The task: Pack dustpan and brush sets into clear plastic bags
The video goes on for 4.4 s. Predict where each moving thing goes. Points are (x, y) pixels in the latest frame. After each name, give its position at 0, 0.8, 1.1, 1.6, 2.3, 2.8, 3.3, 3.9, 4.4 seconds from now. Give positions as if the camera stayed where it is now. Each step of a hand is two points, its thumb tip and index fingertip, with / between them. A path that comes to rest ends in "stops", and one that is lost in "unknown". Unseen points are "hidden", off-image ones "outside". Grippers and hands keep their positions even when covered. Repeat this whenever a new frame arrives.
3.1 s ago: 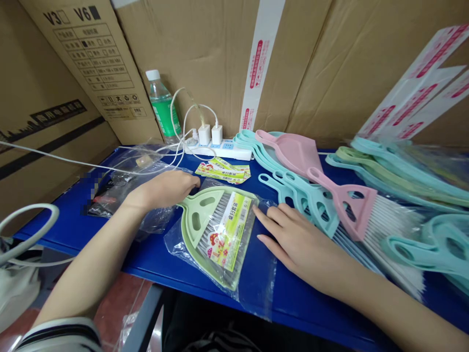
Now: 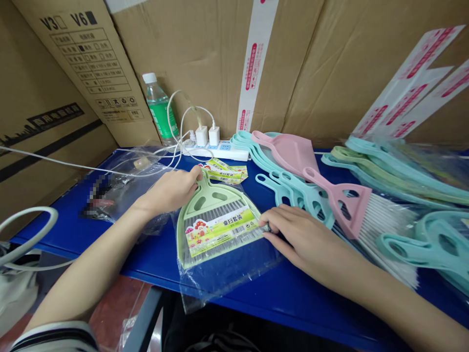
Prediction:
green dustpan and brush set in clear bag: (218, 220) (222, 213) stops
left hand: (194, 183)/(196, 182) (199, 185)/(208, 181) (201, 186)/(212, 182) (203, 187)/(211, 186) (208, 199)/(208, 207) (221, 248)/(222, 239) (220, 247)/(224, 248) (221, 246)/(218, 252) (218, 246)/(215, 250)

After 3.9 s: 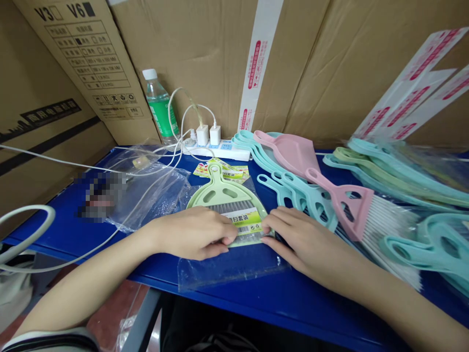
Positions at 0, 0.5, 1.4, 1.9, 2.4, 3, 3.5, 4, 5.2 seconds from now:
green dustpan and brush set in clear bag: (224, 211) (224, 211) (224, 211) (224, 211) (224, 211) (225, 211) (227, 212) (228, 210) (237, 204)
left hand: (223, 247)/(220, 254) (220, 248)/(217, 252) (223, 248)/(220, 252) (222, 248)/(220, 251) (224, 246)/(220, 251) (201, 254)/(196, 259) (191, 253)/(193, 257) (181, 249)/(190, 253) (206, 228)/(206, 231)
right hand: (264, 231)/(265, 241) (262, 232)/(265, 241) (260, 231)/(261, 243) (263, 229)/(262, 243) (259, 227)/(263, 241) (276, 234)/(263, 242) (283, 238)/(265, 244) (287, 243)/(267, 246) (274, 229)/(271, 233)

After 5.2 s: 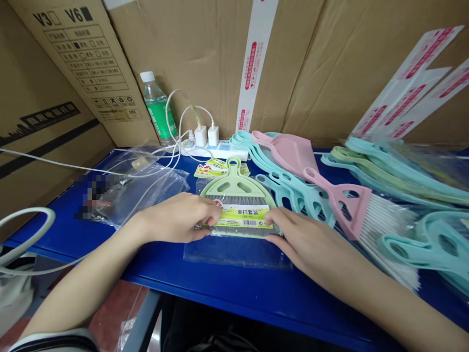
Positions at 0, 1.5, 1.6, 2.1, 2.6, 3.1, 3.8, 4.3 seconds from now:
left hand: (204, 229)/(204, 232) (182, 248)/(215, 247) (188, 248)/(214, 249) (205, 237)/(197, 246) (209, 242)/(207, 239) (217, 249)/(221, 241) (221, 240)/(221, 243) (218, 234)/(223, 241)
right hand: (272, 229)/(269, 233) (269, 227)/(270, 242) (267, 229)/(270, 243) (262, 238)/(268, 250) (265, 244)/(269, 256) (266, 225)/(268, 244) (262, 225)/(267, 242) (261, 226)/(268, 242)

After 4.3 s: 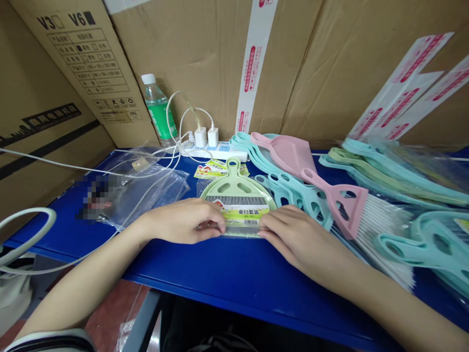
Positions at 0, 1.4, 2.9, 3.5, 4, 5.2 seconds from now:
left hand: (218, 234)/(222, 241) (211, 219)/(207, 228) (208, 210)/(213, 216) (200, 206)/(210, 211) (199, 207)/(213, 213) (214, 216)/(235, 212)
right hand: (260, 225)/(266, 241) (261, 221)/(259, 234) (279, 221)/(249, 220) (276, 223)/(249, 222) (267, 221)/(249, 221) (258, 226)/(246, 216)

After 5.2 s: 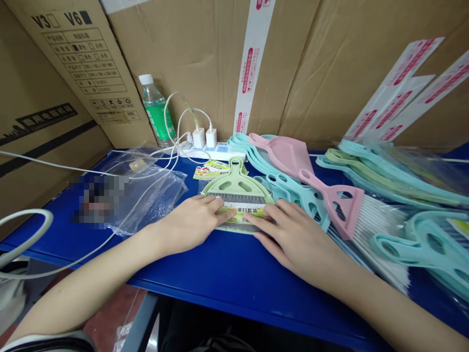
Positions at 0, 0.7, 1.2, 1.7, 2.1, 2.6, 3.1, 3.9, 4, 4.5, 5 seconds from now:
left hand: (213, 218)/(233, 213) (201, 214)/(215, 217) (194, 211)/(197, 222) (195, 209)/(195, 218) (203, 210)/(208, 213) (214, 218)/(233, 216) (207, 218)/(229, 217) (199, 213)/(204, 221) (198, 213)/(201, 222) (192, 209)/(193, 219) (199, 208)/(200, 214)
right hand: (256, 227)/(244, 217) (266, 217)/(263, 223) (272, 214)/(275, 227) (270, 213)/(275, 225) (270, 216)/(258, 222) (254, 227)/(241, 216) (254, 226)/(245, 219) (263, 220)/(258, 227) (263, 220)/(260, 227) (271, 213)/(275, 229) (271, 212)/(273, 223)

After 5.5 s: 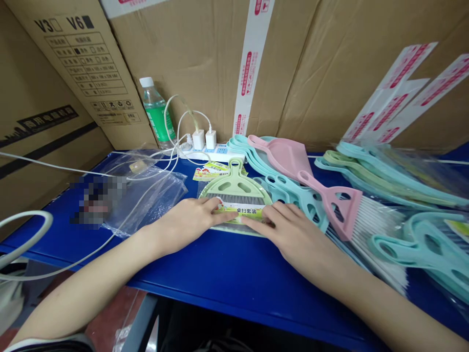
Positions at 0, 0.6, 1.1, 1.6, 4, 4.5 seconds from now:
green dustpan and brush set in clear bag: (235, 201) (236, 202) (234, 202) (238, 192) hidden (455, 150)
left hand: (206, 217)/(233, 215) (198, 213)/(217, 218) (200, 203)/(196, 200) (198, 195)/(195, 194) (229, 231)/(247, 236) (228, 227)/(244, 233)
right hand: (271, 222)/(241, 220) (276, 218)/(271, 227) (278, 219)/(263, 216) (293, 189)/(297, 172) unknown

